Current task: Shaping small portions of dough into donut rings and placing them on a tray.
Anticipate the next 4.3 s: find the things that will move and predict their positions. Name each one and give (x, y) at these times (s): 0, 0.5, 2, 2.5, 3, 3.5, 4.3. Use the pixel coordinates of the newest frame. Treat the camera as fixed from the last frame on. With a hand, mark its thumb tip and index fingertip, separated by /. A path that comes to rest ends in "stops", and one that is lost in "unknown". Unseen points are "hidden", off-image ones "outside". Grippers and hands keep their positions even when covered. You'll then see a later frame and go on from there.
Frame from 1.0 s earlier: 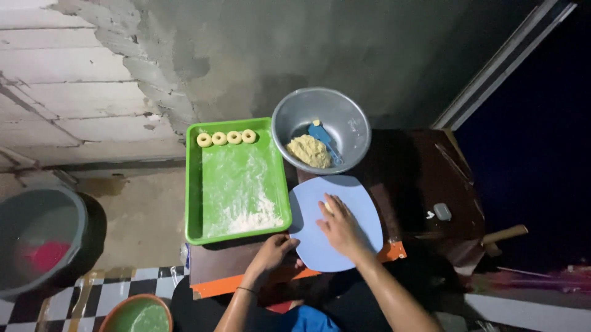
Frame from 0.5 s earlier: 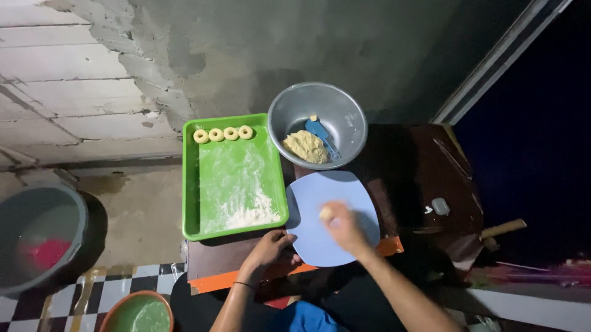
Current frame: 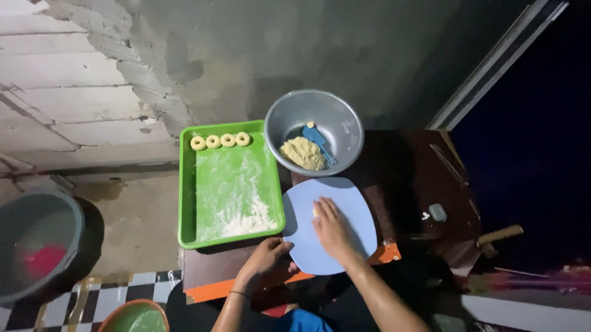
small dough ball: (317, 212) (332, 210) (323, 214) (314, 224) (320, 215) (317, 212) (314, 211)
right hand: (314, 222)/(315, 202) (330, 220)/(333, 201) (326, 217)/(327, 200) (314, 227)/(311, 218) (319, 217)/(318, 203) (324, 218)/(326, 200) (311, 221)/(313, 204)

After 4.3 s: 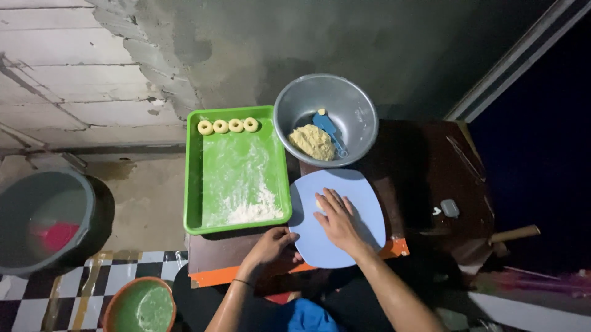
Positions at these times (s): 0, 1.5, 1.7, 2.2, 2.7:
small dough ball: (320, 204) (318, 210) (320, 211) (329, 209) (338, 206)
right hand: (317, 214)/(320, 197) (320, 222)/(321, 201) (316, 221)/(315, 204) (329, 227)/(329, 205) (335, 213)/(337, 201)

